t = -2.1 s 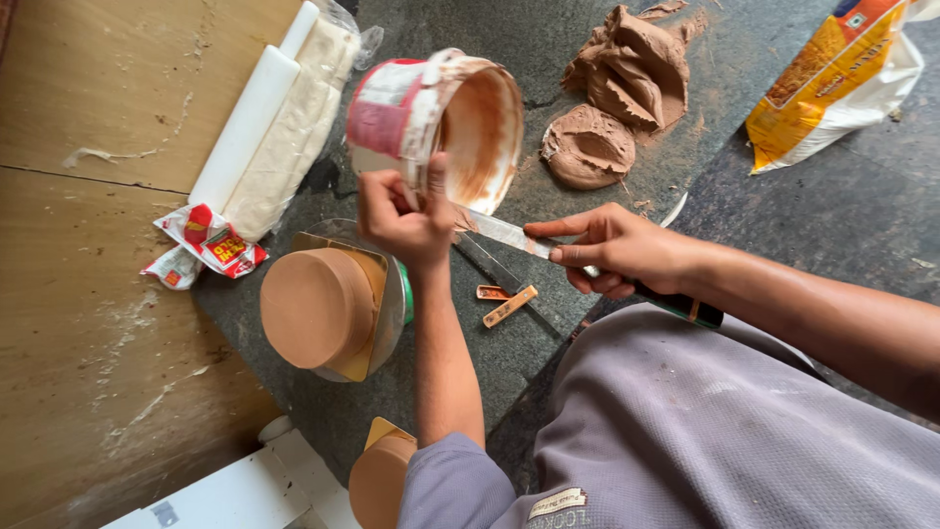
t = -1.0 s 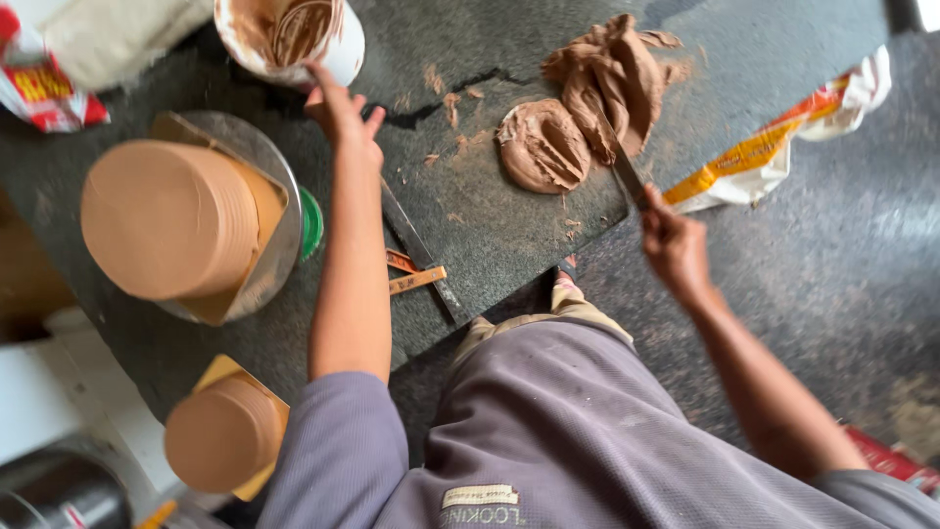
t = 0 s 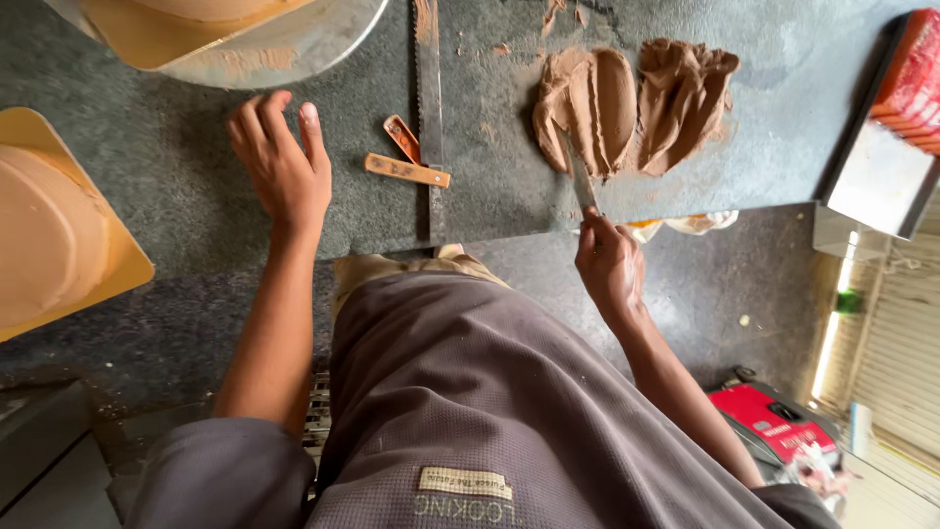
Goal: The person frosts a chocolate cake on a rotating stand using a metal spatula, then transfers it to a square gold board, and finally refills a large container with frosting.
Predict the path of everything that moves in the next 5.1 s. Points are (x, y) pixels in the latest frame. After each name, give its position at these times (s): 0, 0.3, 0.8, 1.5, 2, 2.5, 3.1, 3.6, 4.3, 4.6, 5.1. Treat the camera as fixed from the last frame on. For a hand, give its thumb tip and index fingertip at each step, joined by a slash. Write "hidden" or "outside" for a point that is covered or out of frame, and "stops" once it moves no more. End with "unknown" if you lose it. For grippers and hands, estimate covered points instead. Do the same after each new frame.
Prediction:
black-handled metal spatula: (586, 198) (601, 153) (634, 180) (670, 223) (571, 245) (758, 232) (664, 175) (749, 178) (585, 178) (631, 219) (748, 201)
left hand: (310, 106)/(287, 98) (300, 104)/(282, 94) (313, 111)/(293, 101) (348, 129)/(326, 122) (358, 121)/(330, 113) (349, 114)/(322, 110) (339, 118)/(306, 119) (340, 123)/(313, 123) (347, 122)/(319, 124) (337, 122)/(314, 124) (333, 111)/(310, 114)
right hand: (589, 220)/(590, 210) (610, 178)/(611, 164) (623, 200)/(629, 193) (668, 256)/(672, 226) (590, 261)/(590, 227) (748, 272)/(751, 245) (662, 208)/(671, 181) (747, 229)/(754, 202) (590, 211)/(594, 194) (647, 267)/(647, 232) (749, 243)/(753, 217)

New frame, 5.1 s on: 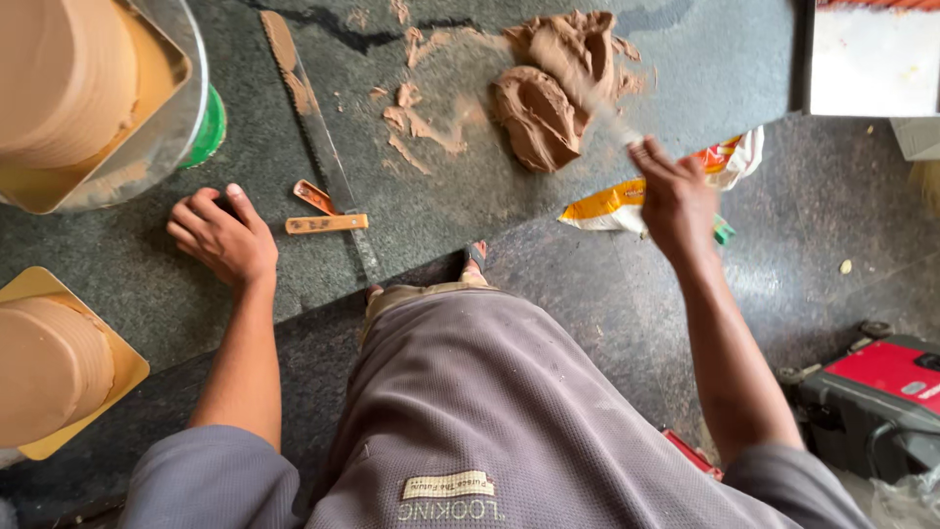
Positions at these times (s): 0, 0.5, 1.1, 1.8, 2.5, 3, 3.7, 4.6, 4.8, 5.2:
black-handled metal spatula: (627, 135) (553, 187) (558, 181) (539, 184) (572, 183) (526, 183) (528, 164) (482, 194) (479, 213) (507, 204)
right hand: (648, 175)/(636, 150) (560, 219)/(566, 190) (577, 209)/(564, 185) (546, 215)/(552, 185) (592, 208)/(590, 177) (532, 208)/(538, 179) (551, 201)/(548, 170) (491, 214)/(493, 182) (488, 225)/(484, 200) (534, 210)/(541, 206)

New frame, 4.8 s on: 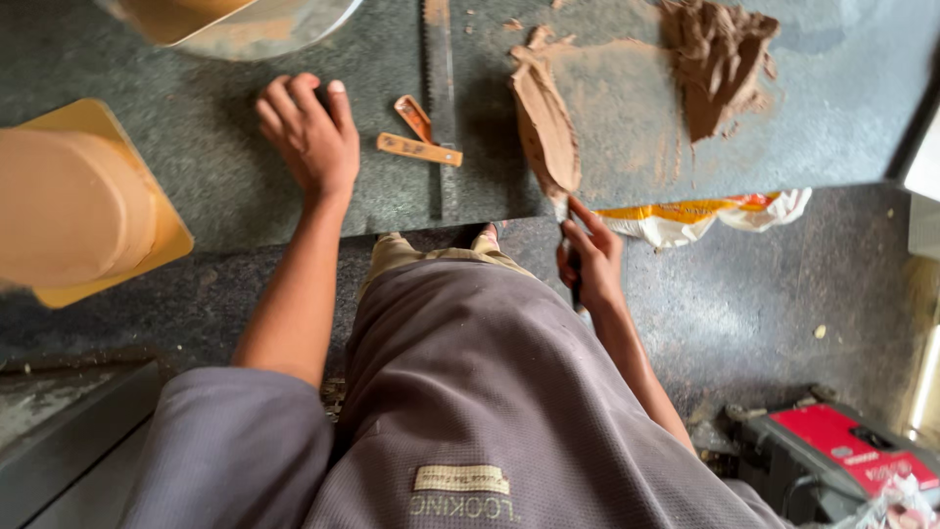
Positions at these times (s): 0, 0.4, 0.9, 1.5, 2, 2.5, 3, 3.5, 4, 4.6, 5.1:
black-handled metal spatula: (561, 209) (587, 209) (560, 252) hidden hidden hidden hidden hidden hidden hidden hidden
left hand: (334, 82)/(313, 83) (321, 89)/(304, 92) (317, 111)/(306, 113) (187, 269)/(183, 253) (85, 408)/(77, 396) outside outside outside outside outside outside
right hand: (569, 224)/(571, 197) (610, 226)/(618, 224) (613, 152)/(641, 147) (223, 227)/(210, 196) outside outside outside outside outside outside outside

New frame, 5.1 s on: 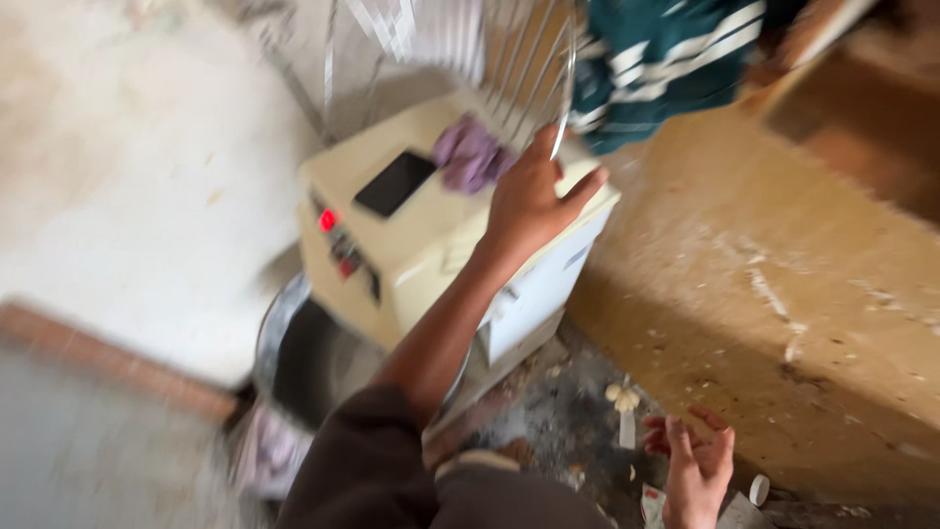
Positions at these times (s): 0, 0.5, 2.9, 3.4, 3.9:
wire mixer bowl guard: (455, 51) (338, 249) hidden hidden hidden
dark green cloth with white stripes: (668, 62) (668, 62) (802, 7) outside outside
left hand: (599, 182)/(559, 128) (352, 294)/(272, 293) (813, 54)/outside outside (736, 103)/(712, 65)
right hand: (677, 420)/(692, 411) (628, 387)/(643, 373) unknown

